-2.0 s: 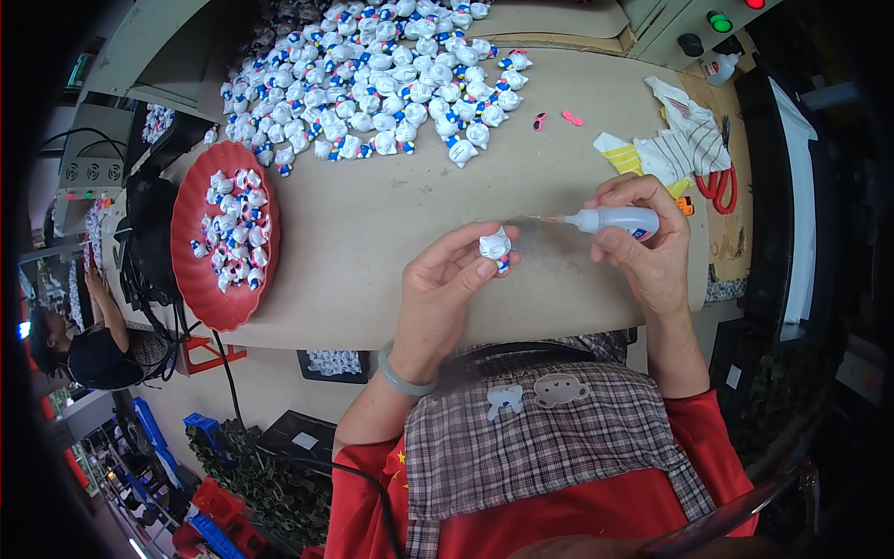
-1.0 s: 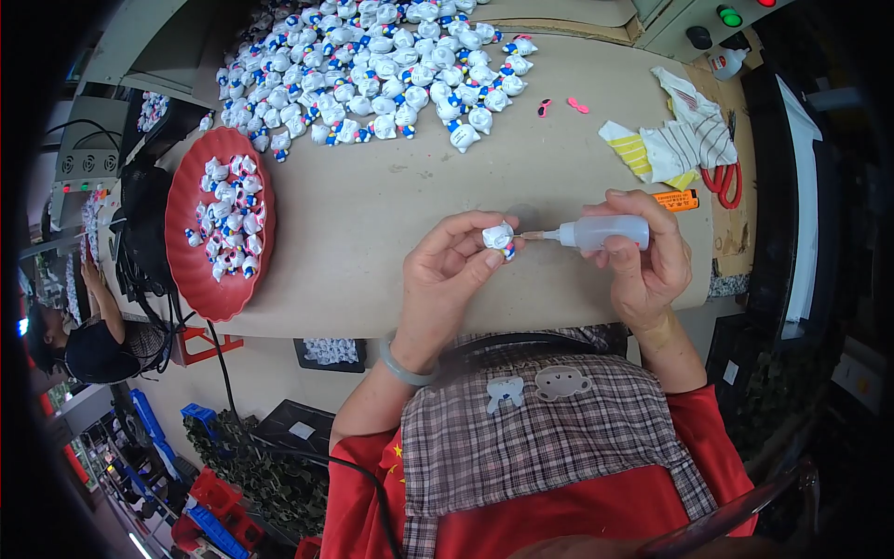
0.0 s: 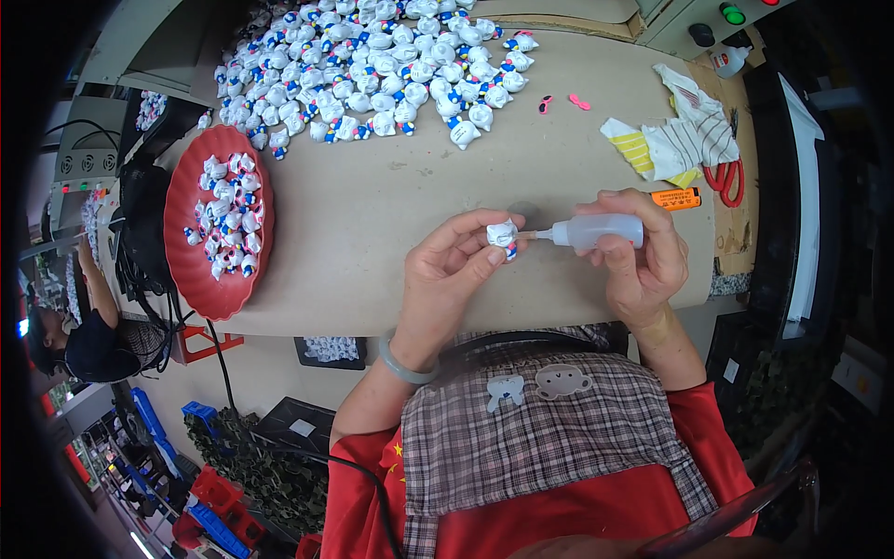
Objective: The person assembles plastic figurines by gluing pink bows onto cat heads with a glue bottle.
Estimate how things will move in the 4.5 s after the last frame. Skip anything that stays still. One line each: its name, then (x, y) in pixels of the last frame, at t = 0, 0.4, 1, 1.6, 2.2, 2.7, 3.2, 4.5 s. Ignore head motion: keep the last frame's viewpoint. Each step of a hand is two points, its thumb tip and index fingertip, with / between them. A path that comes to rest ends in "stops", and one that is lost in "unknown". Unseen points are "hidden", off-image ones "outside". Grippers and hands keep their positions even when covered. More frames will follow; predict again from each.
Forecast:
translucent glue bottle: (599, 232) (602, 232) (601, 231) (599, 226) (602, 226) (596, 224) (628, 196) (561, 109)
right hand: (594, 237)/(606, 196) (600, 237)/(609, 196) (599, 236)/(607, 195) (600, 227)/(606, 190) (600, 227)/(607, 191) (598, 223)/(600, 189) (622, 198)/(628, 165) (558, 119)/(549, 102)

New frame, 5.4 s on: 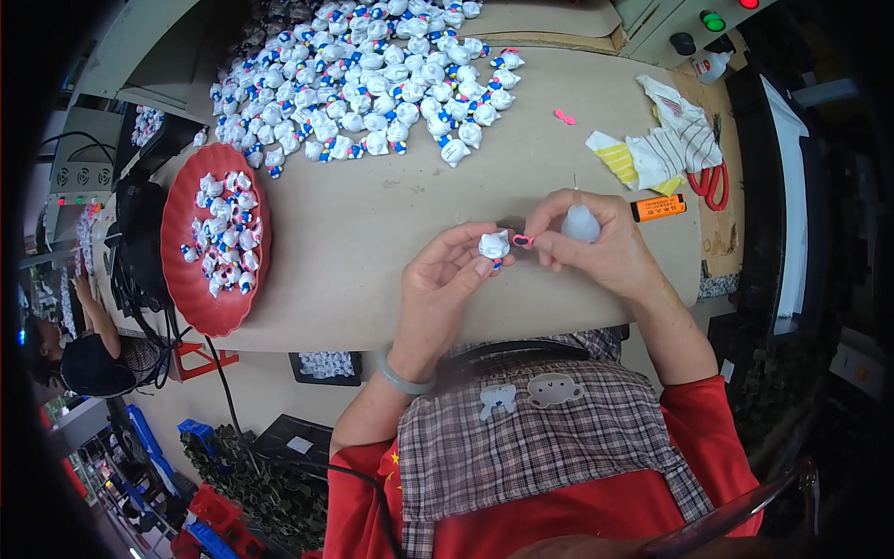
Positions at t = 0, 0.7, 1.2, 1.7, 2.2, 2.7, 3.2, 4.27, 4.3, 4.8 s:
white cat figurine with blue body: (494, 249) (502, 251) (503, 253) (496, 253) (488, 249) (485, 254) (482, 245) (495, 256) (496, 257) (515, 274)
translucent glue bottle: (580, 224) (569, 237) (561, 250) (554, 248) (579, 218) (614, 204) (640, 155) (656, 173) (655, 179) (568, 274)
tiny pink sunglasses with dark lenses: (522, 240) (510, 259) (506, 260) (495, 262) (495, 258) (491, 264) (482, 249) (493, 258) (493, 258) (473, 256)
white and yellow striped cloth: (637, 159) (637, 159) (637, 159) (637, 159) (637, 159) (637, 159) (618, 165) (617, 179) (611, 186) (536, 231)
left hand: (489, 261)/(492, 225) (499, 268)/(497, 229) (506, 268)/(502, 234) (496, 265)/(495, 236) (478, 254)/(481, 226) (476, 258)/(483, 235) (461, 240)/(480, 217) (477, 253)/(494, 231) (480, 253)/(496, 231) (504, 263)/(508, 241)
right hand: (539, 239)/(535, 233) (527, 255)/(541, 240) (522, 256)/(540, 239) (511, 257)/(531, 238) (580, 197)/(553, 212) (605, 196)/(589, 204) (631, 163)/(640, 158) (624, 175)/(628, 173) (620, 183)/(622, 180) (538, 275)/(542, 256)

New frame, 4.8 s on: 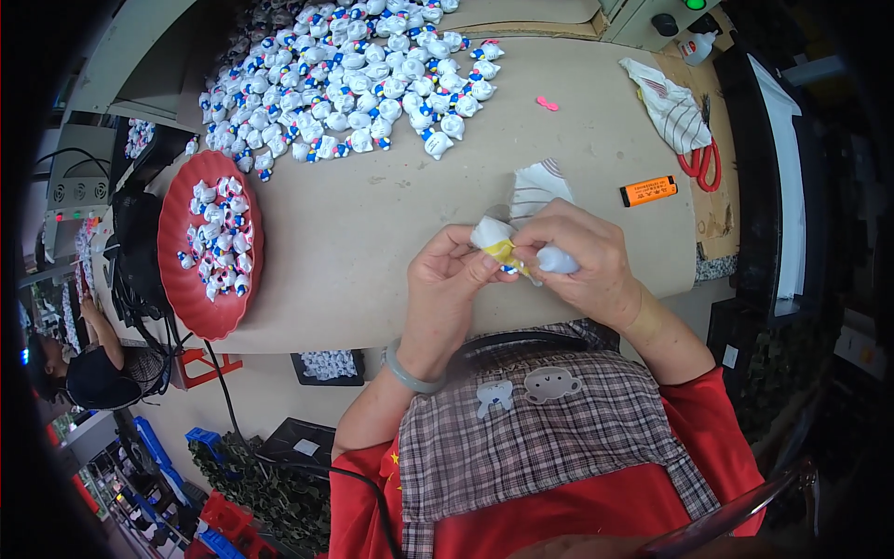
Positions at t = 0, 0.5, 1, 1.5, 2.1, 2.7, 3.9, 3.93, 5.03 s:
white cat figurine with blue body: (503, 263) (438, 243) (201, 262) hidden hidden hidden hidden hidden hidden
translucent glue bottle: (556, 260) (679, 154) (636, 164) (622, 169) (620, 180) (604, 197) (591, 201) (593, 201) (598, 190)
tiny pink sunglasses with dark lenses: (459, 246) (440, 245) hidden hidden hidden hidden hidden hidden hidden
white and yellow striped cloth: (520, 218) (632, 131) (654, 133) stops
white cat figurine with blue body: (436, 141) (436, 141) (436, 141) (436, 141) (436, 141) (435, 152) (480, 223) stops
left hand: (491, 252)/(494, 230) (431, 248)/(429, 221) (204, 272)/(193, 251) (225, 230)/(199, 204) (421, 173)/(424, 144) (440, 160)/(436, 143) (462, 226)/(471, 206) (461, 226)/(470, 206) (469, 235)/(474, 202)
right hand: (526, 263)/(528, 243) (650, 149)/(654, 133) (627, 151)/(606, 155) (608, 163)/(590, 166) (587, 197)/(579, 183) (575, 222)/(563, 192) (584, 207)/(573, 182) (583, 206)/(573, 181) (601, 186)/(595, 153)

